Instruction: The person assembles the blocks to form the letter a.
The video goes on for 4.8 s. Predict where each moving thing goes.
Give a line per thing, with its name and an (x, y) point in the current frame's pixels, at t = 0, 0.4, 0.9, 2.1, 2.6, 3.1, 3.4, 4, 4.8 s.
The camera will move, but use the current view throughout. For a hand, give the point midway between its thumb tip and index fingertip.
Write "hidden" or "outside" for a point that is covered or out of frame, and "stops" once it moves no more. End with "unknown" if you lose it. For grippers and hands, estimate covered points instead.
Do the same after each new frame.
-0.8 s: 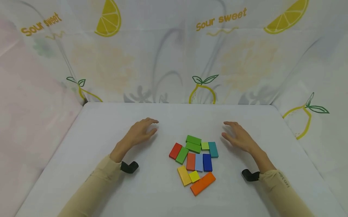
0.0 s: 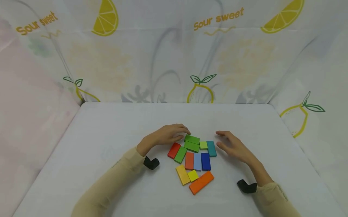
green rectangular block: (192, 139) (193, 139) (193, 138) (187, 133) (182, 129) (175, 126) (173, 125) (170, 123) (169, 123)
left hand: (183, 137) (187, 138) (186, 139) (180, 134) (174, 130) (168, 127) (166, 126) (162, 124) (163, 123)

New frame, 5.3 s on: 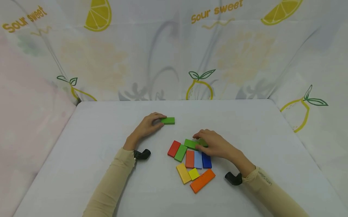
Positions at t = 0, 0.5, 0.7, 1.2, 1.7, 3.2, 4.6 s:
green rectangular block: (191, 144) (191, 144) (191, 142) (192, 136) (192, 129) (184, 122) (181, 121)
right hand: (192, 144) (189, 146) (189, 145) (190, 138) (190, 131) (182, 123) (178, 122)

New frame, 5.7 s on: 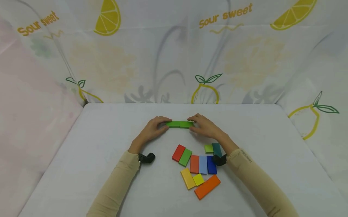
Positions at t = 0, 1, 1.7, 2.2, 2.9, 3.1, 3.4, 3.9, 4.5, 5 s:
long orange block: (207, 187) (207, 187) (205, 188) (204, 185) (211, 185) (215, 183) (223, 179) (237, 168) (238, 153) (233, 145)
right hand: (186, 125) (200, 154) (198, 193) (197, 191) (205, 189) (209, 187) (217, 183) (230, 170) (233, 152) (226, 142)

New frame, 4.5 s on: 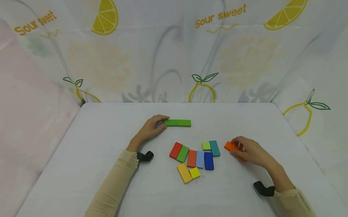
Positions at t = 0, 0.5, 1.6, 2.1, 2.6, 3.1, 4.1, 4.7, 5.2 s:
long orange block: (234, 150) (229, 143) (217, 135) (213, 133) (209, 131) (204, 131) (197, 131) stops
right hand: (229, 149) (223, 139) (210, 130) (207, 127) (204, 125) (200, 124) (194, 124) stops

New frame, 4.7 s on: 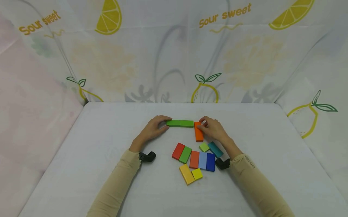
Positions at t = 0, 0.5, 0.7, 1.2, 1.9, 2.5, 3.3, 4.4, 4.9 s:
red rectangular block: (178, 151) (178, 151) (178, 151) (178, 151) (178, 151) (178, 151) (179, 151) (193, 161) (208, 159)
green rectangular block: (185, 155) (185, 155) (185, 155) (185, 155) (185, 155) (185, 155) (186, 154) (201, 161) (216, 160)
coral rectangular block: (195, 160) (195, 160) (195, 160) (195, 160) (195, 160) (195, 160) (194, 159) (210, 164) (225, 163)
light blue rectangular block: (203, 160) (203, 160) (203, 160) (203, 160) (203, 160) (203, 160) (203, 160) (218, 164) (233, 160)
dark blue rectangular block: (210, 162) (210, 162) (210, 162) (210, 162) (210, 162) (210, 162) (210, 162) (227, 167) (242, 166)
yellow rectangular block: (187, 174) (187, 174) (187, 174) (187, 174) (187, 174) (187, 174) (187, 174) (208, 182) (225, 180)
yellow square block: (197, 174) (197, 174) (197, 174) (197, 174) (197, 174) (197, 174) (197, 174) (218, 178) (234, 177)
left hand: (167, 124) (167, 124) (167, 124) (167, 124) (167, 124) (166, 121) (187, 170) (214, 181) (231, 179)
right hand: (196, 125) (196, 125) (196, 125) (196, 124) (196, 124) (202, 136) (200, 149) (207, 151) (223, 157)

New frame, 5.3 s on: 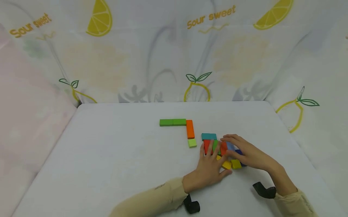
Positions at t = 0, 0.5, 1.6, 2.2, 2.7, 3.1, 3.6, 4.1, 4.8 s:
teal rectangular block: (209, 137) (208, 129) stops
red rectangular block: (207, 146) (208, 138) (208, 134) stops
green rectangular block: (216, 146) (216, 138) stops
coral rectangular block: (223, 148) (224, 140) stops
light blue rectangular block: (231, 147) (232, 141) (230, 139) (230, 139) (230, 139) (230, 139) (230, 139) (230, 139) hidden
yellow rectangular block: (225, 163) (226, 154) stops
left hand: (229, 162) (228, 151) (163, 119) (162, 121) stops
right hand: (222, 147) (220, 140) (192, 145) (191, 145) (190, 146) (190, 144) (190, 143) (190, 144) (210, 136)

